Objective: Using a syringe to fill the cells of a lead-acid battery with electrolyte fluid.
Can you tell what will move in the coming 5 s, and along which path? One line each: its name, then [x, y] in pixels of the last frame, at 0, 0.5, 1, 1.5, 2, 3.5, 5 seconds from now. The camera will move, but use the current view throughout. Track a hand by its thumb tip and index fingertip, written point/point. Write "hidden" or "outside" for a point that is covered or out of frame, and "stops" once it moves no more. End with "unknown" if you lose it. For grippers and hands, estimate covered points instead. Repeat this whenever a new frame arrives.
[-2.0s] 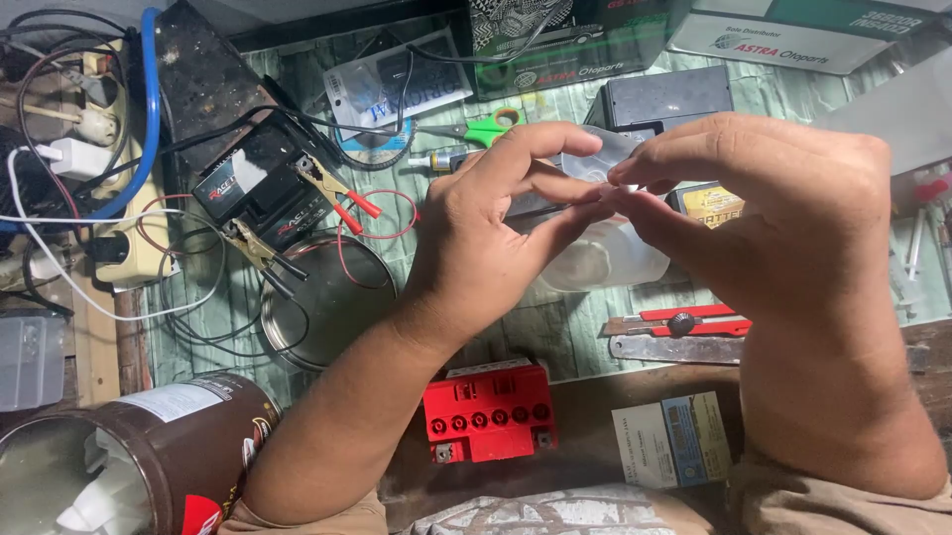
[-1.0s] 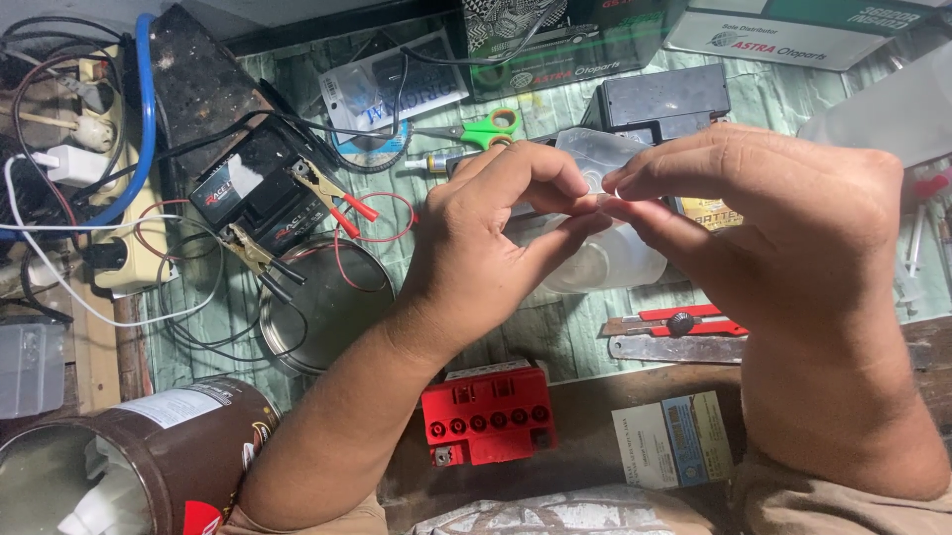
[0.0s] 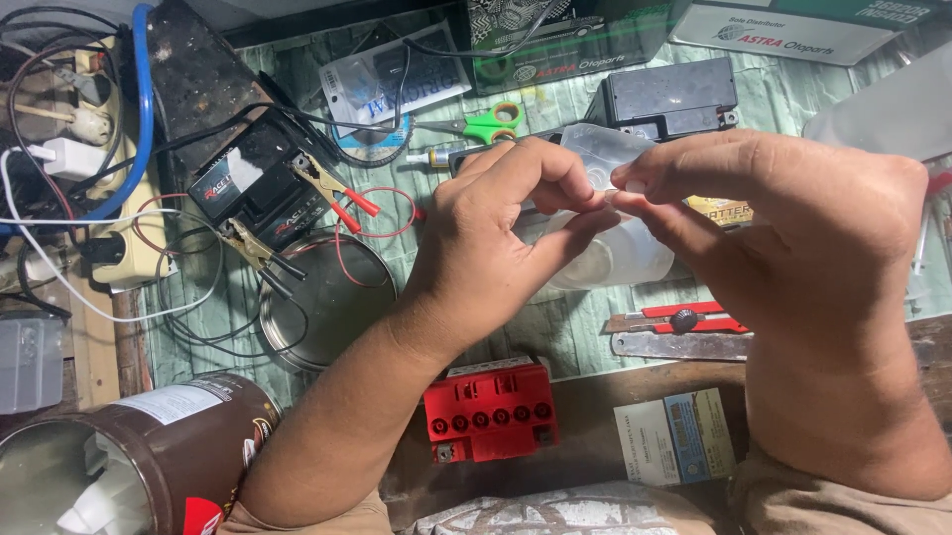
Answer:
left hand: [620, 216]/[583, 200] [625, 220]/[595, 200] [623, 231]/[591, 178] [620, 230]/[578, 191] [616, 215]/[572, 181] [614, 214]/[571, 194] [613, 213]/[570, 196]
right hand: [608, 189]/[641, 189] [617, 177]/[643, 188] [616, 198]/[639, 185] [625, 198]/[629, 201] [603, 169]/[625, 181] [608, 174]/[634, 189] [618, 163]/[629, 181]

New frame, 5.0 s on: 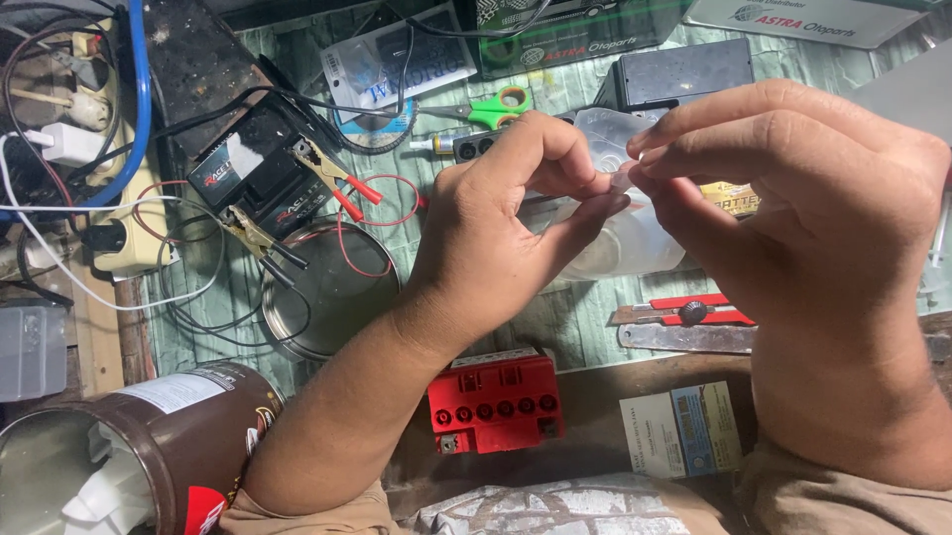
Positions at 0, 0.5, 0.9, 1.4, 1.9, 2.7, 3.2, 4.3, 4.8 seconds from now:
left hand: [625, 201]/[580, 184] [623, 202]/[577, 185] [625, 201]/[578, 186] [624, 204]/[577, 185] [625, 206]/[579, 187] [626, 205]/[581, 186] [630, 206]/[584, 188] [632, 206]/[590, 182] [634, 203]/[601, 172]
right hand: [631, 148]/[643, 168] [626, 148]/[651, 161] [626, 145]/[668, 162] [629, 146]/[675, 161] [640, 148]/[685, 160] [649, 148]/[695, 155] [650, 145]/[699, 149] [642, 163]/[672, 156] [650, 150]/[683, 145]

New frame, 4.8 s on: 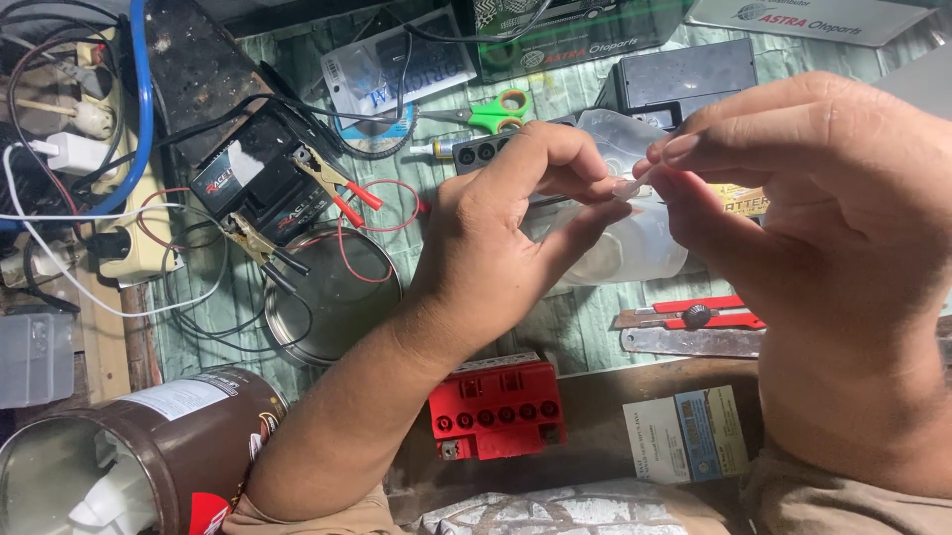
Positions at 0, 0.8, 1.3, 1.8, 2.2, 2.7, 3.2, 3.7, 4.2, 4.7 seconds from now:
right hand: [647, 157]/[681, 153] [657, 148]/[693, 162] [660, 145]/[697, 163] [664, 143]/[701, 169] [669, 131]/[704, 158] [685, 137]/[733, 157] [686, 134]/[741, 159] [690, 141]/[751, 157] [693, 141]/[761, 154] [700, 140]/[767, 159]

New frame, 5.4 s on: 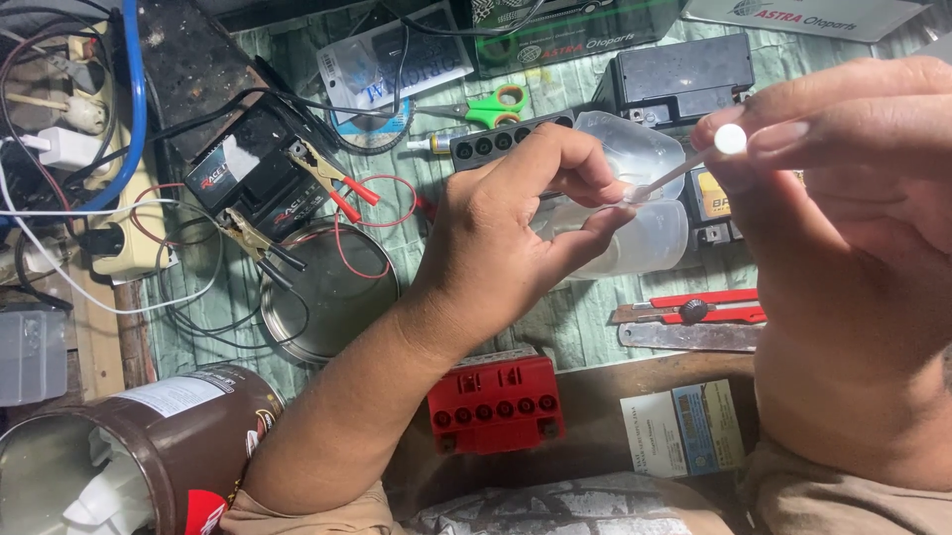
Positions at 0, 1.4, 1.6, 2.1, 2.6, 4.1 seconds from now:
small clear syringe with white plunger: [640, 195] [634, 184] [627, 176] [636, 183] stops
left hand: [633, 217]/[602, 184] [630, 211]/[600, 190] [627, 205]/[608, 174] [624, 211]/[617, 186] [613, 207]/[611, 184] [624, 207]/[616, 198]
right hand: [693, 145]/[762, 145] [669, 177]/[709, 76] [659, 192]/[691, 83] [647, 184]/[715, 60] [640, 181]/[702, 76] [644, 170]/[695, 89]

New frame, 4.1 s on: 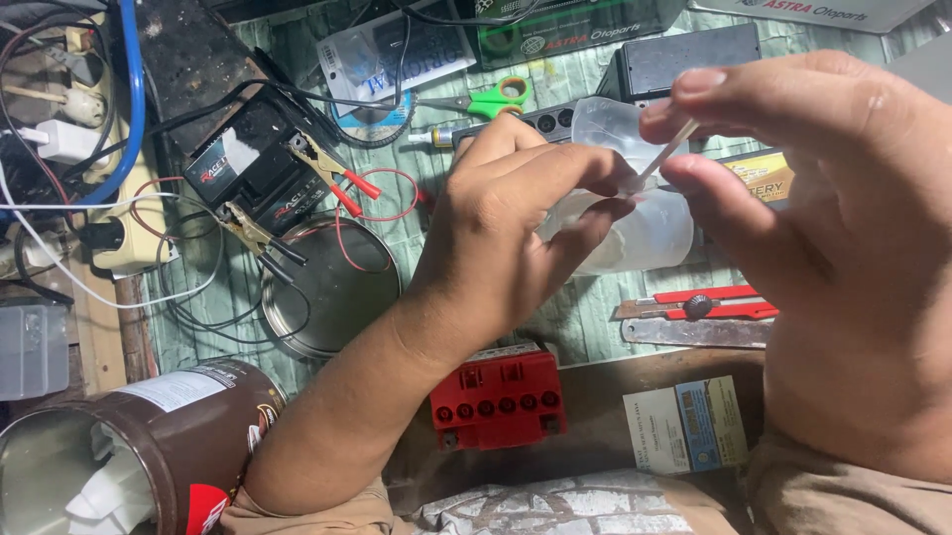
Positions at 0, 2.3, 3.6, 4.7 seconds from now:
small clear syringe with white plunger: [638, 181] hidden [501, 393] [435, 445]
left hand: [630, 203]/[621, 194] [389, 394]/[388, 327] [497, 434]/[469, 330] [482, 471]/[446, 336]

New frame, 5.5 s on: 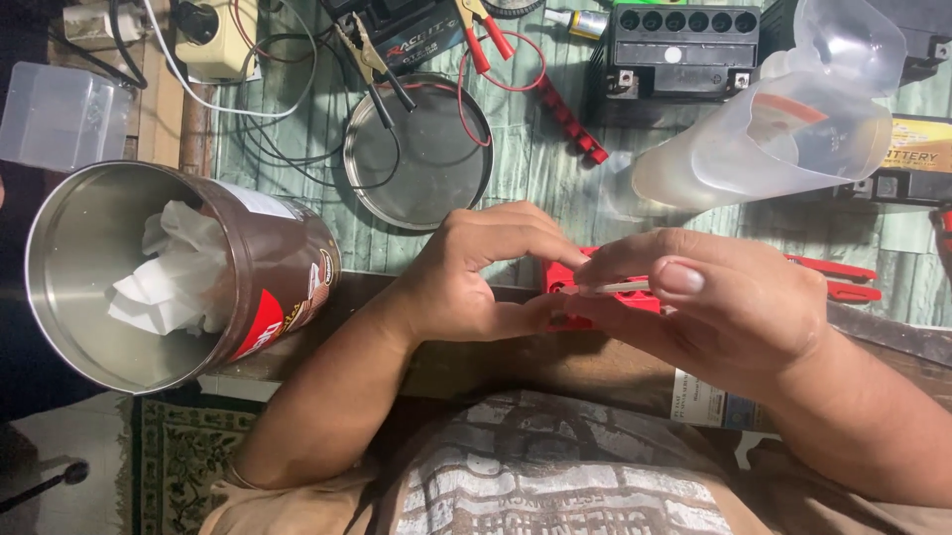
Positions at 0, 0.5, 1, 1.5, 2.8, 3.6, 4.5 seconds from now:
left hand: [574, 307]/[585, 266] [570, 300]/[577, 280] [569, 297]/[576, 285] [568, 298]/[574, 287] [569, 288]/[578, 280] stops
right hand: [587, 306]/[671, 264] [599, 304]/[645, 260] [596, 304]/[664, 260] [597, 301]/[657, 258] [593, 298]/[652, 246] [612, 300]/[651, 254] [605, 306]/[635, 265]

